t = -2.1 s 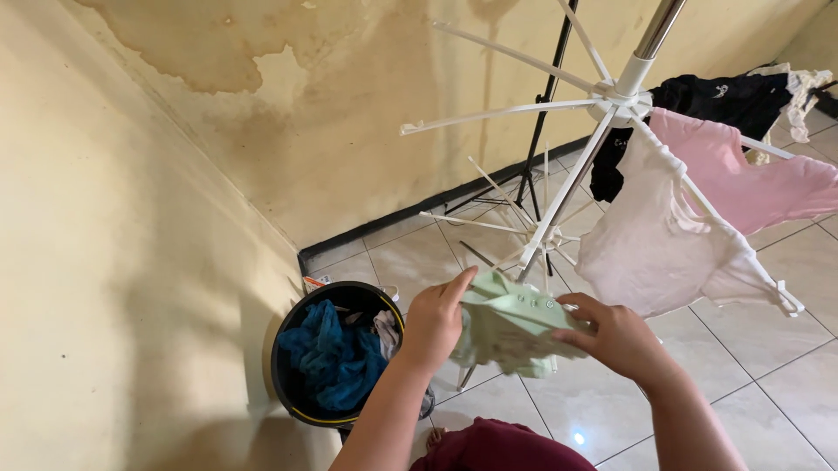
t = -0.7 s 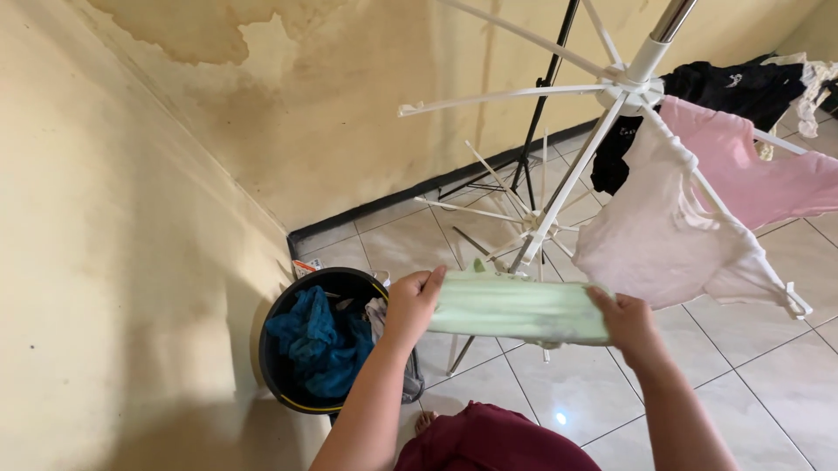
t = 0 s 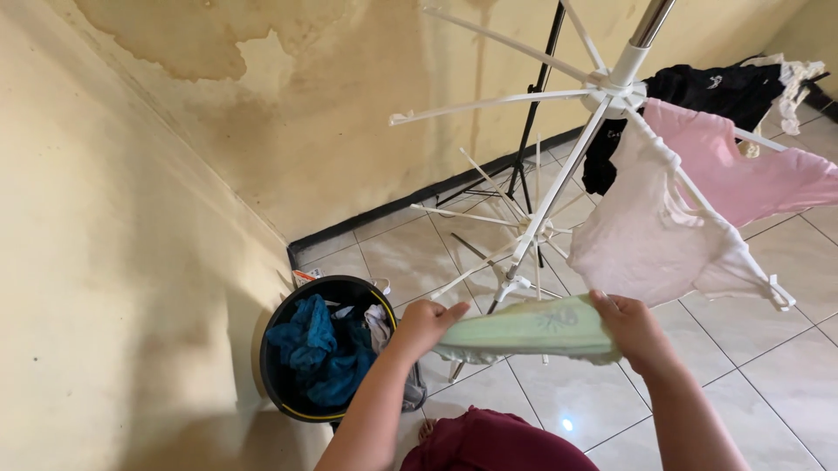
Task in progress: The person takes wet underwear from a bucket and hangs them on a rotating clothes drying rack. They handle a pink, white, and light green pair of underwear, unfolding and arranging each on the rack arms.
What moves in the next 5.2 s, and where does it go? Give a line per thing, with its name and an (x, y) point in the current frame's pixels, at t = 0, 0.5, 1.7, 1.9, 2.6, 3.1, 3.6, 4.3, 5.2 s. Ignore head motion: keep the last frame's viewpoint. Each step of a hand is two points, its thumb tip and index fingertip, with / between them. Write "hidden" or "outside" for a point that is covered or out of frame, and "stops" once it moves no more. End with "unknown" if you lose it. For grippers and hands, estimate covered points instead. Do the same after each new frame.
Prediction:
light green underwear: (530, 330) (517, 344) (540, 319) (553, 319) (527, 337) (523, 341) (530, 353) (532, 357) (541, 324)
left hand: (466, 305)/(448, 334) (464, 299)/(463, 304) (466, 305)/(448, 321) (546, 361)/(538, 308) (536, 338)/(536, 338) (519, 325)/(526, 335) (521, 332)/(520, 302) (533, 333)/(545, 332) (497, 307)/(501, 301)
right hand: (590, 292)/(586, 312) (558, 316)/(562, 321) (596, 294)/(584, 276) (564, 303)/(546, 290) (543, 318)/(537, 276) (538, 331)/(536, 314) (548, 347)/(551, 319) (556, 353)/(545, 299) (583, 317)/(585, 328)

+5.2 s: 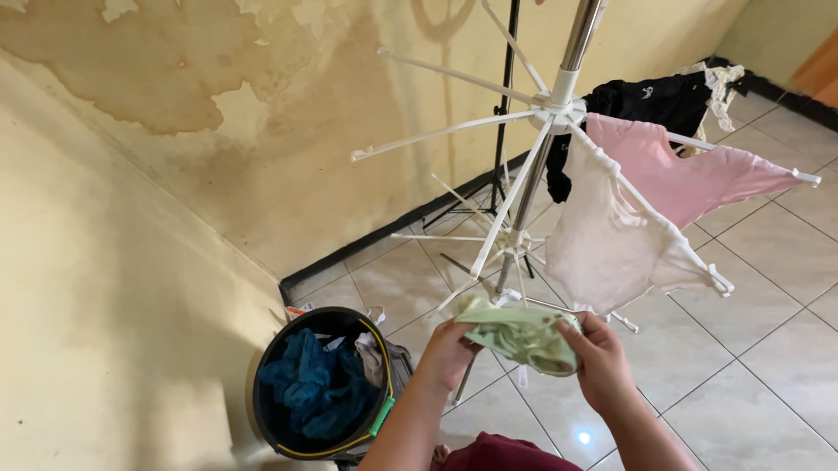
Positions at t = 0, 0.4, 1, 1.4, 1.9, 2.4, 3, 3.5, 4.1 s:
light green underwear: (522, 335) (515, 352) (496, 358) (487, 374) (529, 355) (521, 351) (532, 358) (511, 351) (505, 337)
left hand: (479, 323)/(483, 316) (478, 308)/(505, 315) (485, 320)/(499, 333) (485, 316)/(497, 340) (506, 350)/(496, 319) (477, 322)/(493, 331) (505, 330)/(508, 340) (500, 340)/(526, 329) (439, 304)/(444, 302)
right hand: (561, 324)/(564, 334) (554, 333)/(554, 312) (511, 373)/(504, 344) (517, 363)/(512, 343) (560, 328)/(544, 322) (535, 348)/(545, 331) (556, 336)/(538, 340) (563, 324)/(529, 343) (594, 322)/(589, 338)

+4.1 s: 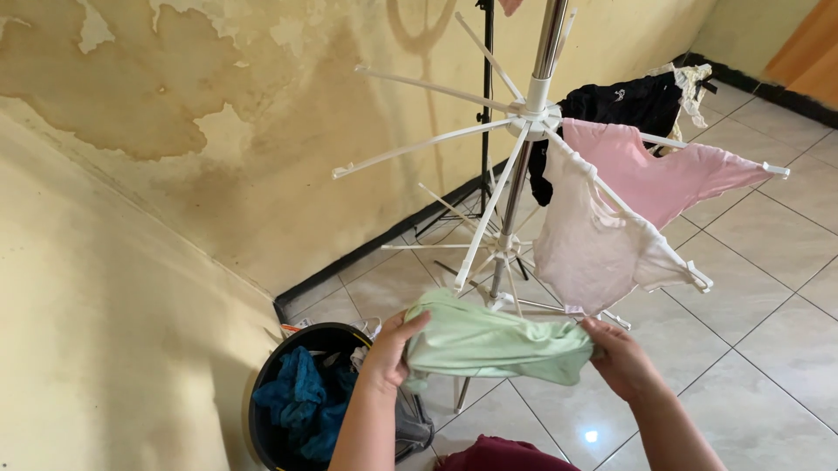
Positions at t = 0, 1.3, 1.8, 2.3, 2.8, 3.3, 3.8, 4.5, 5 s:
light green underwear: (498, 343) (509, 357) (523, 349) (566, 324) (499, 391) (505, 364) (559, 347) (511, 378) (496, 392)
left hand: (429, 314)/(434, 311) (510, 360)/(512, 309) (501, 351)/(503, 318) (481, 372)/(474, 330) (523, 380)/(523, 316) (483, 329)/(500, 322) (516, 393)/(486, 364) (476, 356)/(480, 327) (492, 345)/(491, 343)
right hand: (586, 321)/(582, 338) (535, 337)/(520, 352) (557, 323)/(558, 332) (649, 273)/(660, 274) (519, 370)/(530, 371) (504, 378)/(508, 365) (641, 277)/(641, 289) (554, 331)/(556, 320) (507, 344)/(516, 354)

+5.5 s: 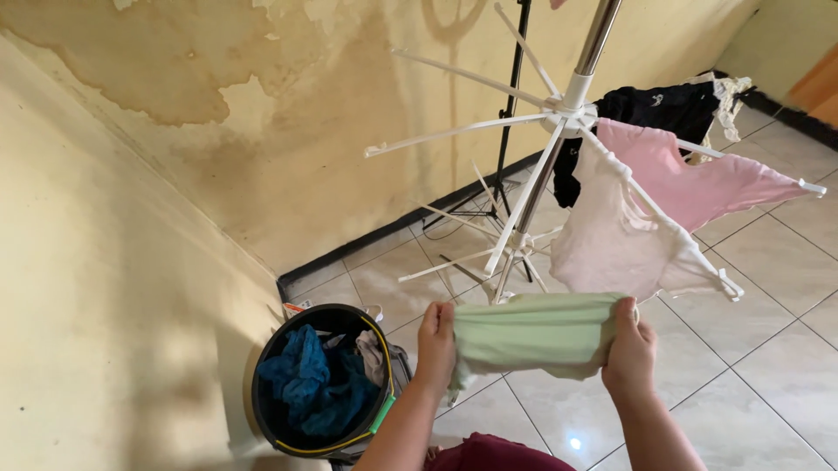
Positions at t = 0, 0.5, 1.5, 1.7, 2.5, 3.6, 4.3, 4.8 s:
light green underwear: (532, 335) (522, 336) (532, 361) (522, 379) (527, 352) (560, 352) (557, 338) (523, 324)
left hand: (448, 303)/(452, 321) (457, 313)/(467, 303) (519, 333)/(526, 329) (521, 339)/(521, 356) (496, 379)/(492, 362) (497, 314)/(503, 302) (455, 301)/(450, 322) (478, 338)/(451, 274)
right hand: (630, 298)/(610, 319) (580, 341)/(557, 320) (563, 314)/(546, 327) (540, 332)/(550, 358) (587, 330)/(568, 322) (635, 294)/(604, 294) (634, 290)/(608, 308) (585, 345)/(563, 295)

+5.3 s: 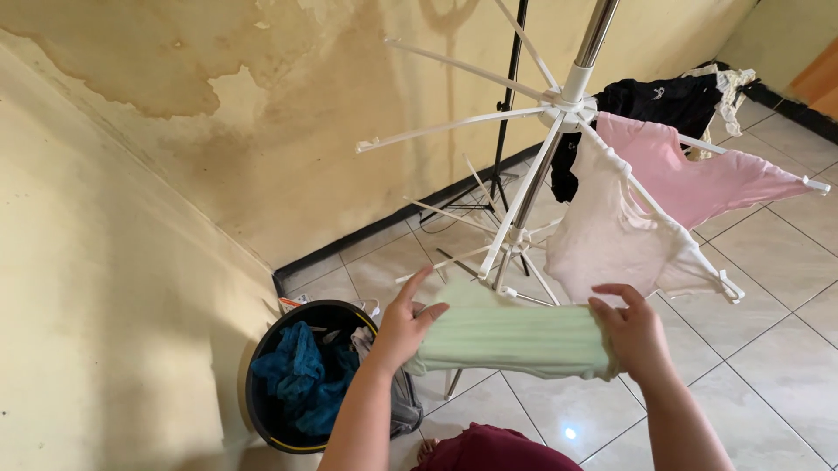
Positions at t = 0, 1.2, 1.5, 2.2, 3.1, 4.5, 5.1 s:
light green underwear: (511, 338) (517, 349) (497, 340) (472, 323) (468, 368) (444, 356) (481, 313)
left hand: (443, 307)/(427, 270) (432, 352)/(426, 346) (423, 355)/(415, 342) (393, 309)/(396, 317) (474, 381)/(455, 323) (379, 340)/(380, 385) (410, 399)/(390, 397)
right hand: (593, 301)/(595, 291) (611, 277)/(610, 271) (578, 294)/(578, 280) (545, 276)/(555, 279) (443, 317)/(459, 310) (484, 277)/(474, 256) (536, 190)/(532, 187)

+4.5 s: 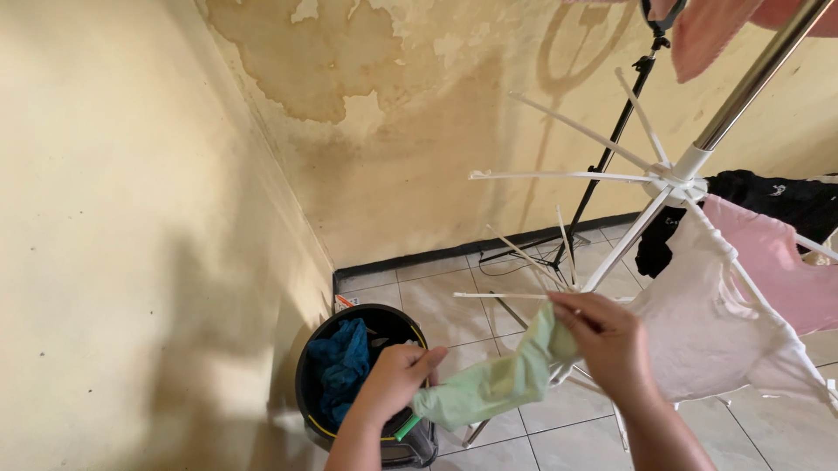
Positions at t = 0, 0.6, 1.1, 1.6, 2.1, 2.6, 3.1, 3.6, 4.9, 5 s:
light green underwear: (504, 379) (549, 350) (588, 284) (599, 289) (599, 273) (593, 286) (603, 274) (595, 287) (602, 280) (601, 284)
left hand: (447, 346)/(437, 388) (465, 408)/(447, 400) (542, 342)/(504, 361) (569, 321)/(558, 314) (532, 307)/(517, 341) (563, 332)/(551, 310) (566, 296)/(565, 302) (575, 288)/(571, 290) (592, 300)/(585, 310) (593, 281)/(592, 293)
right hand: (559, 316)/(554, 294) (626, 250)/(622, 246) (686, 217)/(666, 208) (682, 218)/(685, 204) (592, 293)/(582, 308) (618, 271)/(609, 282) (615, 275)/(606, 284) (609, 274)/(620, 267) (619, 263)/(624, 262) (622, 264)/(628, 261)

